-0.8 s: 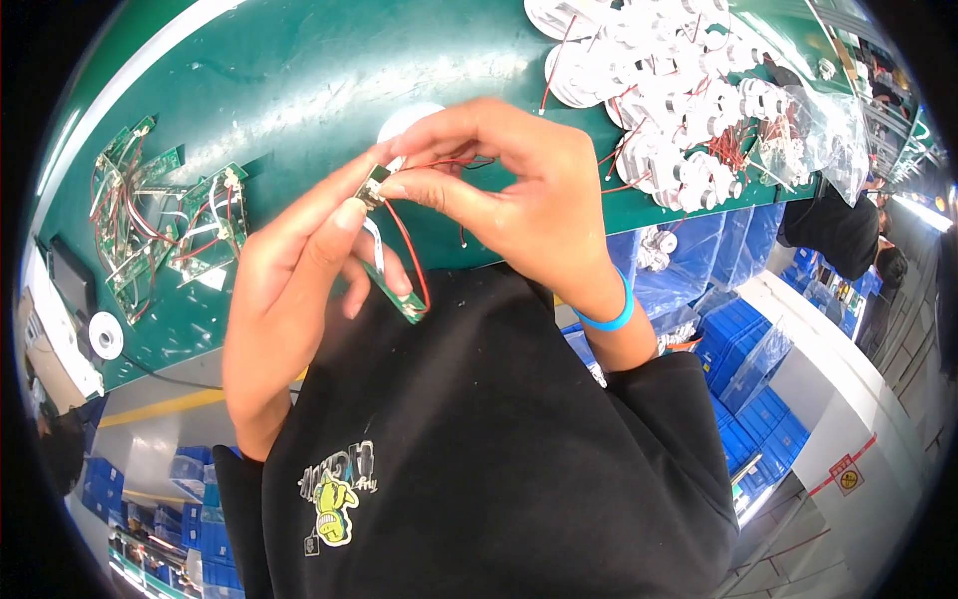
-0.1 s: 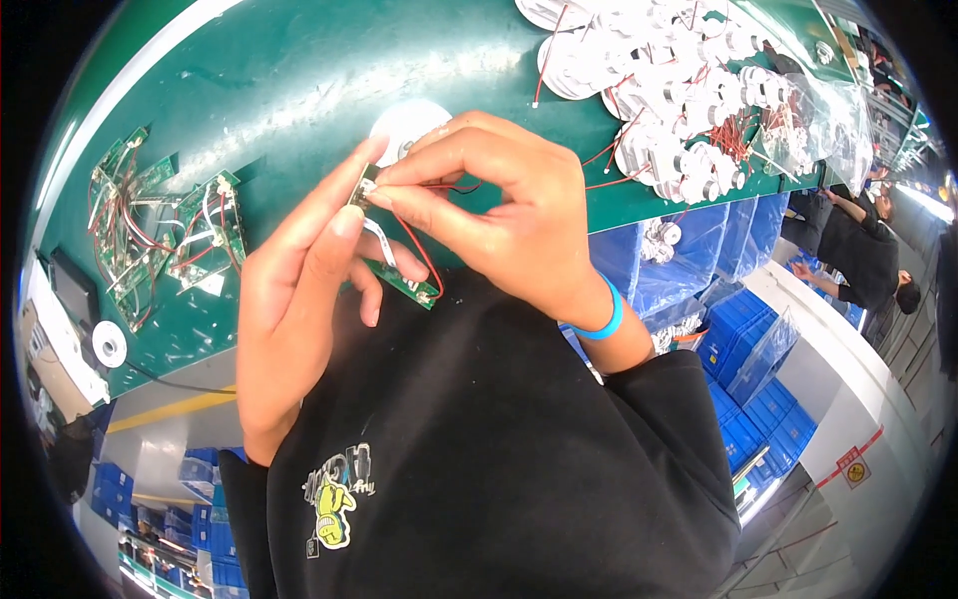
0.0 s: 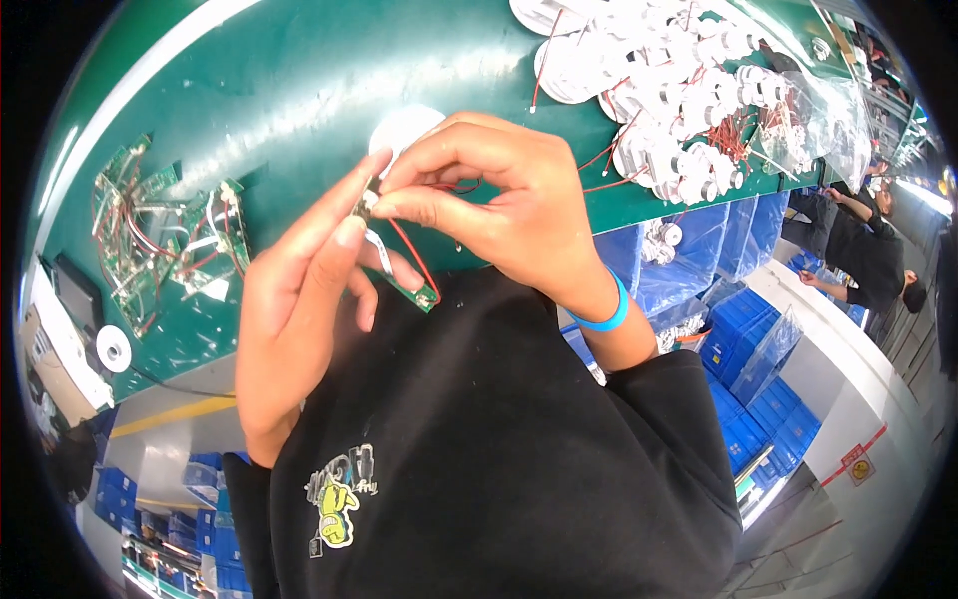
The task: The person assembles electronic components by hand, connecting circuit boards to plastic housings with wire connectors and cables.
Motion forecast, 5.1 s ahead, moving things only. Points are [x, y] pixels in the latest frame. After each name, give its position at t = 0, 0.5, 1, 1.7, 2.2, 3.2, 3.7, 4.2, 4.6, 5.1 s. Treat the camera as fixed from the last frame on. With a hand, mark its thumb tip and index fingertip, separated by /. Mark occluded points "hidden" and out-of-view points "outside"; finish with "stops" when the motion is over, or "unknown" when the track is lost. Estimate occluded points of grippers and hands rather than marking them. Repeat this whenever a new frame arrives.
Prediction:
green circuit boards linked by cables: [386, 247] [378, 252] [336, 255] [375, 267] [405, 269] [392, 275] [388, 275] [396, 278] [358, 210] hidden
left hand: [355, 219]/[377, 162] [350, 221]/[377, 174] [279, 193]/[323, 148] [324, 205]/[362, 164] [374, 228]/[390, 161] [357, 214]/[342, 156] [345, 209]/[333, 156] [365, 221]/[357, 172] [268, 145]/[292, 71] unknown
right hand: [393, 207]/[395, 179] [384, 210]/[363, 179] [471, 244]/[486, 196] [500, 205]/[513, 187] [416, 235]/[417, 220] [407, 237]/[417, 232] [403, 230]/[413, 232] [416, 232]/[411, 233] [404, 158]/[400, 160] unknown

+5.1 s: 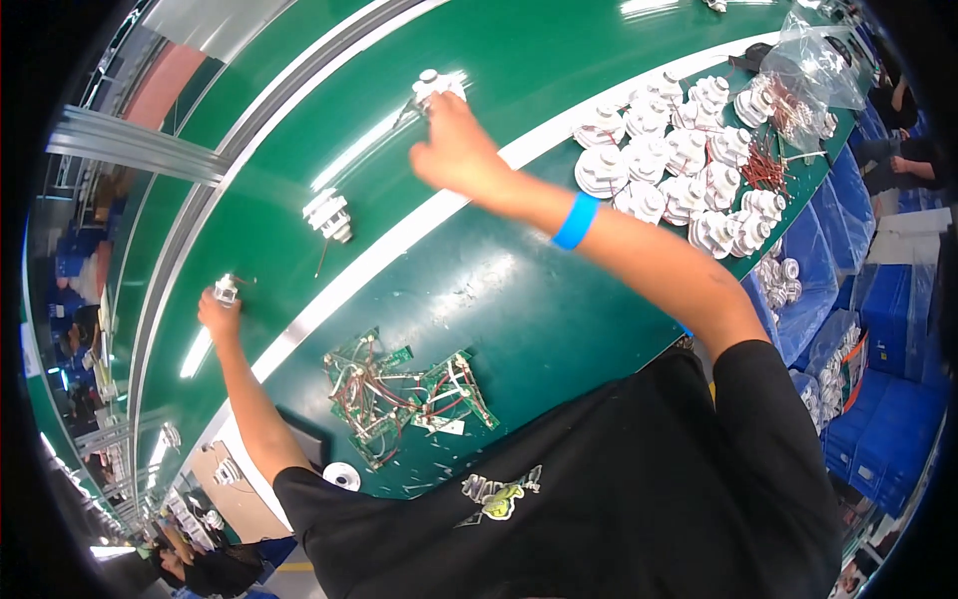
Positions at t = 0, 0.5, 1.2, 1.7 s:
green circuit boards linked by cables: [416, 114] [368, 182] stops
round white housing with wires: [437, 90] [370, 139] stops
round white housing with wires: [226, 291] [259, 388] [607, 272] [523, 283]
round white housing with wires: [328, 216] [316, 218] [625, 280] [632, 284]
left hand: [236, 302]/[210, 283] [251, 401]/[256, 370] [597, 286]/[569, 259] [534, 292]/[475, 272]
right hand: [420, 141]/[425, 102] [328, 255]/[321, 247] [694, 300]/[692, 268] [740, 159]/[743, 156]

